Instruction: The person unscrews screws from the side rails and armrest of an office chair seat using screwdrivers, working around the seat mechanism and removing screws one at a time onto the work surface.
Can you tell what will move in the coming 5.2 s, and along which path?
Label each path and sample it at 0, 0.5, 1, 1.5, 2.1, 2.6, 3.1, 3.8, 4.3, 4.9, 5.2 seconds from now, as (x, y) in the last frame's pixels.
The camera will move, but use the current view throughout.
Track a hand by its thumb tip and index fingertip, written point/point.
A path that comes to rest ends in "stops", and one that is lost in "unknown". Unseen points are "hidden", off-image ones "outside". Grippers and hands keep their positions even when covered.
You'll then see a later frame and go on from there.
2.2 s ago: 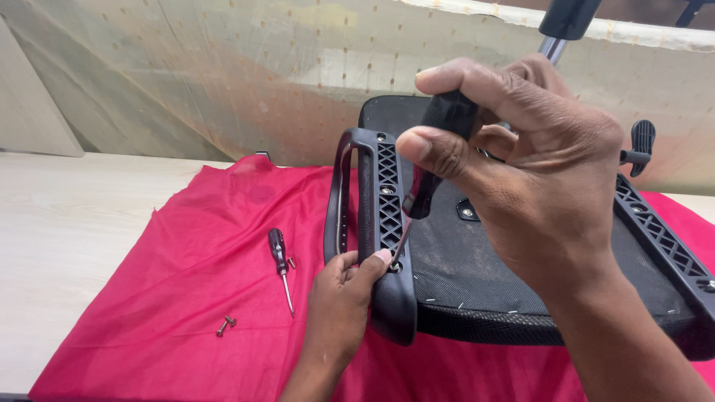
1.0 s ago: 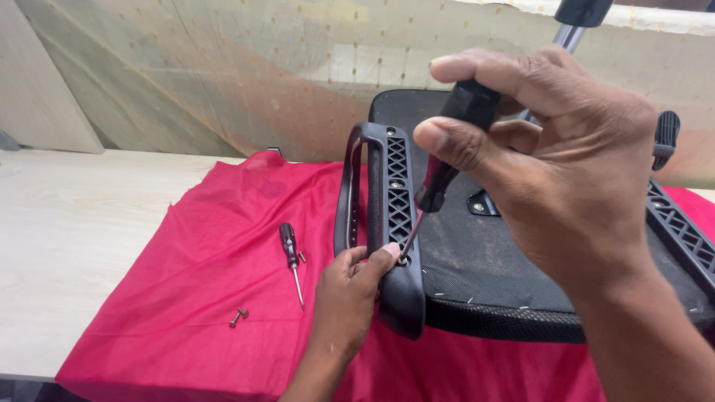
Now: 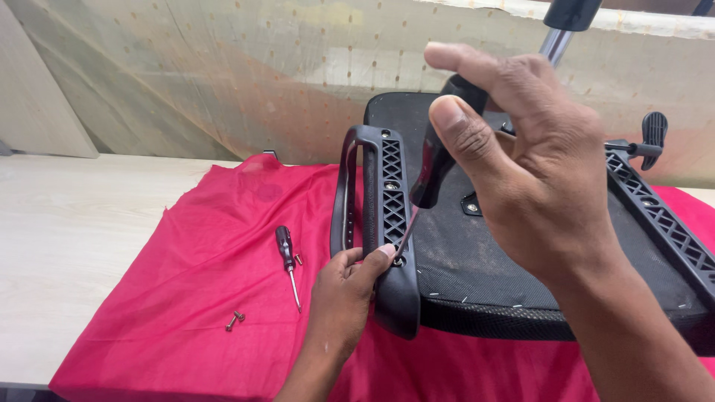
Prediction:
right hand: (438, 118)/(439, 66) (444, 102)/(434, 55) (440, 120)/(422, 80) (408, 133)/(411, 67) (428, 117)/(433, 66) (445, 121)/(444, 57) (434, 104)/(426, 54) (406, 122)/(429, 64) (427, 103)/(426, 66) (429, 115)/(427, 65) (434, 112)/(428, 72)

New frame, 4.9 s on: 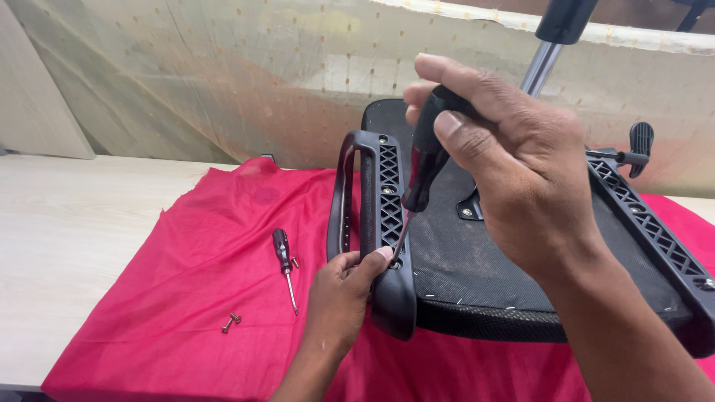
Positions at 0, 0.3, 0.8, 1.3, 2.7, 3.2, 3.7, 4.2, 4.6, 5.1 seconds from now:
large black-handled screwdriver: (426, 170) (426, 173) (412, 174) (428, 170) (435, 169) (426, 179) (438, 174) (437, 174) (540, 175) outside
black office chair seat with armrests: (513, 222) (513, 222) (513, 222) (513, 222) (513, 222) (513, 222) (513, 222) (513, 222) (522, 223) (571, 227)
left hand: (385, 251)/(384, 261) (385, 251)/(384, 260) (387, 250)/(386, 258) (387, 251)/(386, 260) (384, 247)/(385, 260) (405, 239)/(386, 272) (398, 231)/(391, 269) (394, 232)/(387, 269) (430, 249)/(396, 219) (677, 326)/(604, 262)
right hand: (427, 120)/(425, 74) (431, 118)/(426, 80) (409, 129)/(404, 80) (443, 127)/(431, 80) (438, 116)/(428, 63) (421, 135)/(414, 97) (404, 132)/(427, 92) (405, 147)/(430, 82) (521, 176)/(587, 83) outside

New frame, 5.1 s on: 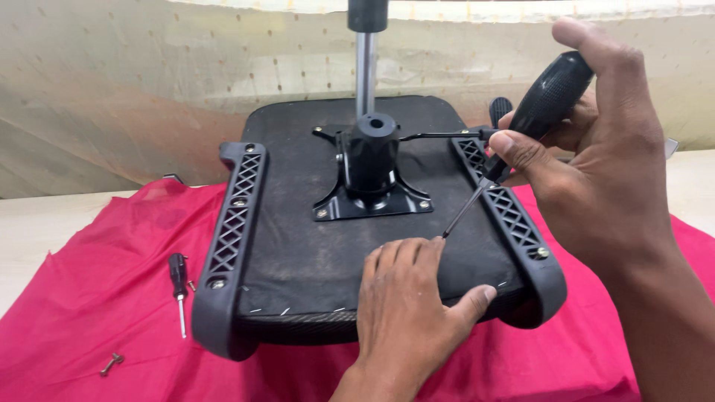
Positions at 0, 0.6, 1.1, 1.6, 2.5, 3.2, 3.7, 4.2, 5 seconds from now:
large black-handled screwdriver: (517, 140) (690, 132) (714, 150) (711, 149) (684, 146) (668, 153) (678, 146) (645, 157) (656, 157)
black office chair seat with armrests: (374, 216) (427, 209) (424, 215) (409, 213) (382, 215) stops
left hand: (487, 293)/(433, 241) (569, 249)/(549, 239) (574, 254)/(555, 239) (574, 256)/(554, 238) (578, 255)/(552, 238) (612, 290)/(558, 234) (603, 305)/(550, 219) (598, 315)/(552, 216) (517, 292)/(535, 216)
right hand: (497, 139)/(561, 35) (662, 133)/outside (671, 157)/outside (667, 158)/outside (647, 166)/(709, 61) (644, 129)/(672, 71) (645, 119)/(655, 60) (625, 117)/(624, 81) (642, 123)/(643, 67)

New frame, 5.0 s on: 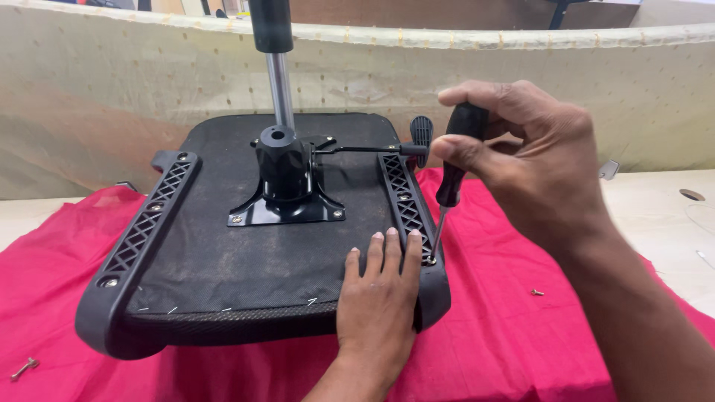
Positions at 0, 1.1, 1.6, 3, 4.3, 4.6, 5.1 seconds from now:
left hand: (400, 300)/(414, 228) (399, 294)/(400, 227) (461, 300)/(392, 225) (445, 295)/(388, 229) stops
right hand: (434, 145)/(439, 96) (458, 122)/(450, 99) (473, 134)/(465, 87) (440, 129)/(449, 104) (424, 147)/(455, 105) (440, 139)/(435, 106) (458, 128)/(452, 92)

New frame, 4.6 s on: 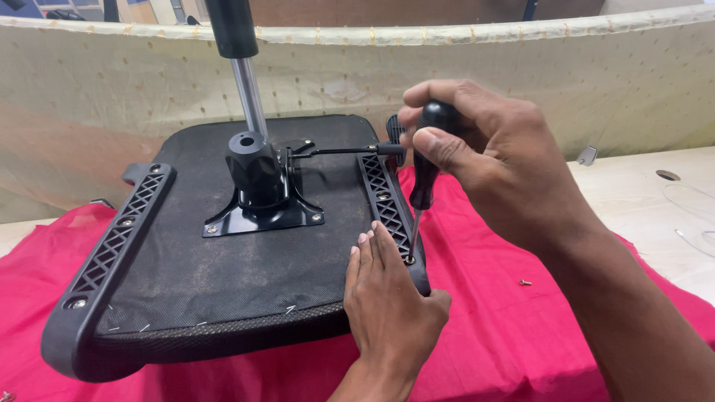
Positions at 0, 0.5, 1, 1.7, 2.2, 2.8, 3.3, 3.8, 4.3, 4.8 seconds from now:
large black-handled screwdriver: (426, 175) (435, 171) (448, 171) (438, 168) (430, 171) (434, 179) (432, 180) (433, 178) (440, 160) (426, 178)
left hand: (428, 293)/(370, 224) (427, 292)/(371, 226) (399, 203)/(374, 199) (393, 191)/(367, 187) (405, 196)/(364, 177) (417, 296)/(406, 334) (368, 285)/(362, 280) (363, 282)/(359, 273) (344, 314)/(356, 286) (385, 284)/(410, 279)
right hand: (417, 138)/(411, 105) (434, 125)/(427, 89) (461, 127)/(449, 86) (438, 137)/(435, 86) (406, 135)/(406, 96) (434, 139)/(424, 92) (423, 139)/(417, 88) (394, 148)/(407, 97) (427, 128)/(433, 68) (405, 160)/(401, 102)

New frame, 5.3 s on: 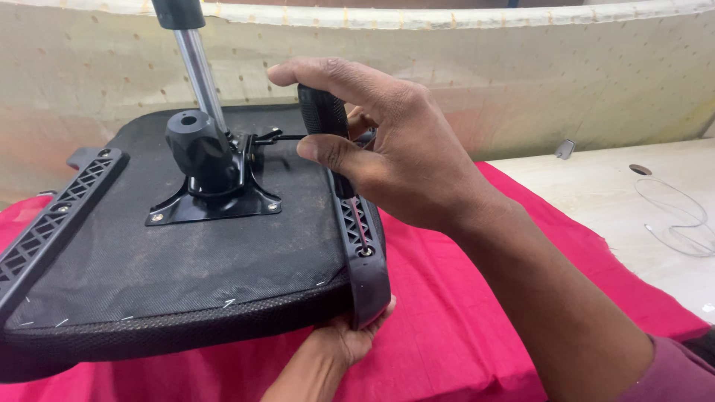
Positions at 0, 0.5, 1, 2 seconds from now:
large black-handled screwdriver: (338, 165) (360, 162) (365, 165) (374, 163)
right hand: (298, 156)/(275, 80) (354, 141)/(338, 71) (325, 138)/(337, 77) (355, 101)/(344, 62)

